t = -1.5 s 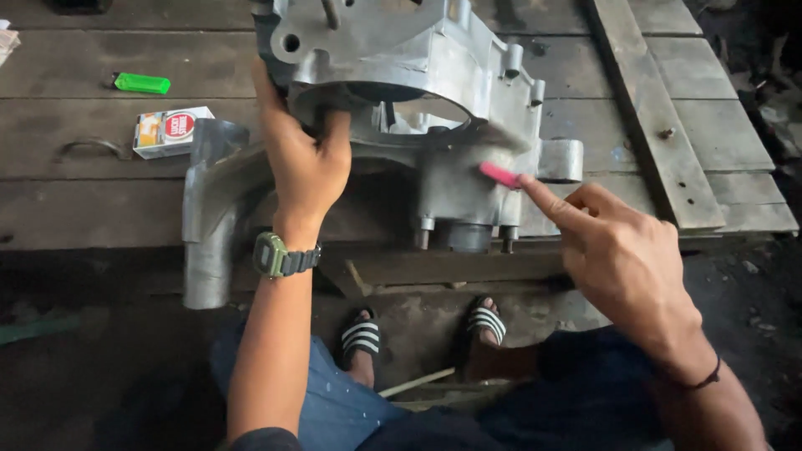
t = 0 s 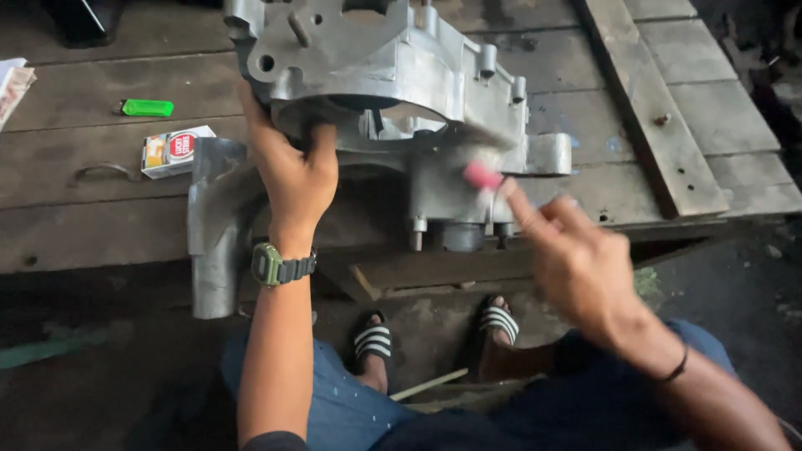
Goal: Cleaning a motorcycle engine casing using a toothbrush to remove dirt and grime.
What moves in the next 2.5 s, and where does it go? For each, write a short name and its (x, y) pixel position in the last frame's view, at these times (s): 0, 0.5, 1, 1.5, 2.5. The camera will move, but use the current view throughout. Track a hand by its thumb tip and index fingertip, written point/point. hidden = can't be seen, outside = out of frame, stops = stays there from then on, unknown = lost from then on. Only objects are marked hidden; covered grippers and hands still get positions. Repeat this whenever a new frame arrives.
pink toothbrush: (499, 185) (513, 180) (494, 185) (494, 211) (470, 187)
left hand: (315, 121)/(274, 69) (318, 116)/(275, 64) (322, 122)/(256, 68) (314, 116)/(284, 88) (321, 112)/(287, 81)
right hand: (540, 238)/(506, 192) (557, 230)/(518, 190) (548, 248)/(500, 195) (554, 270)/(508, 208) (527, 245)/(478, 187)

